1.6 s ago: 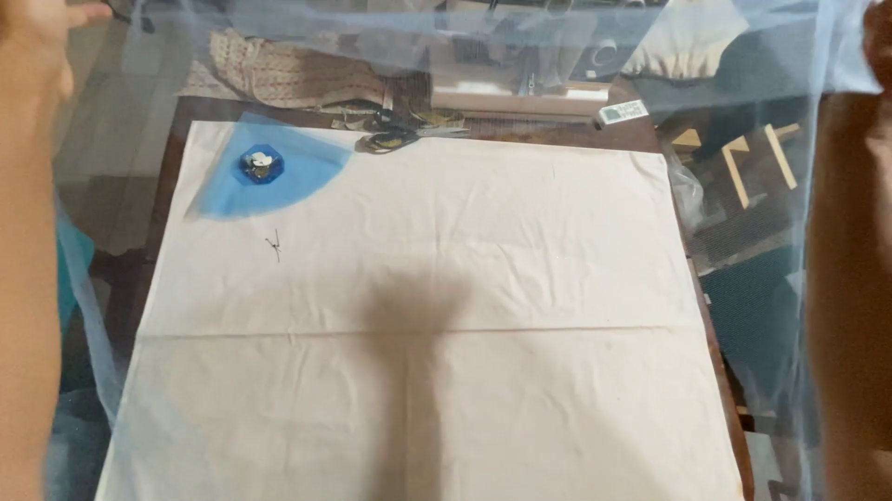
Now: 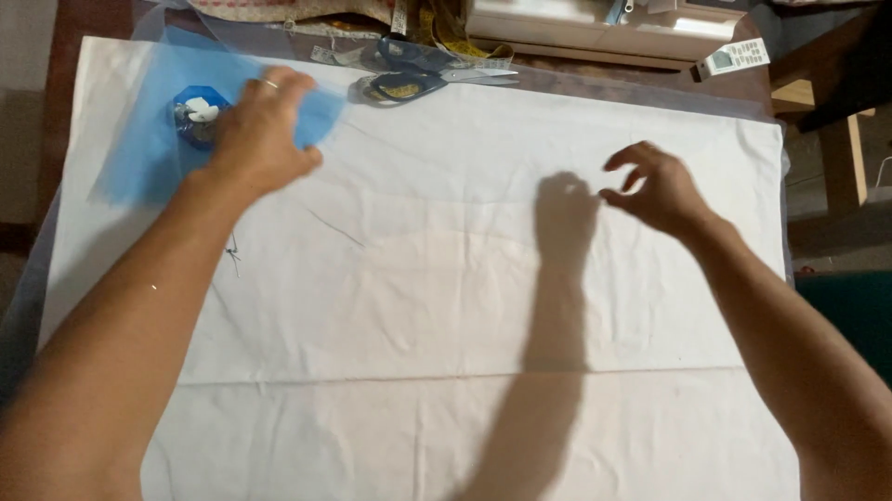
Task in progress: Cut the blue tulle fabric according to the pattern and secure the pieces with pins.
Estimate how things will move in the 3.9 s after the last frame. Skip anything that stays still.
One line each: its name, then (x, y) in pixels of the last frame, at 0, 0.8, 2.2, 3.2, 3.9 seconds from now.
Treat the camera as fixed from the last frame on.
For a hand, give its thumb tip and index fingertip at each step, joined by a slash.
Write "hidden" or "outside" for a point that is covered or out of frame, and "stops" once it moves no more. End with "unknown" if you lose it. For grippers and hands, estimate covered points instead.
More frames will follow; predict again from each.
large sheer light-blue tulle sheet: (439, 313) (429, 316) (428, 376) (431, 397) (416, 416)
right hand: (603, 194)/(608, 174) (612, 94)/(649, 41) (650, 444)/(661, 412) outside outside

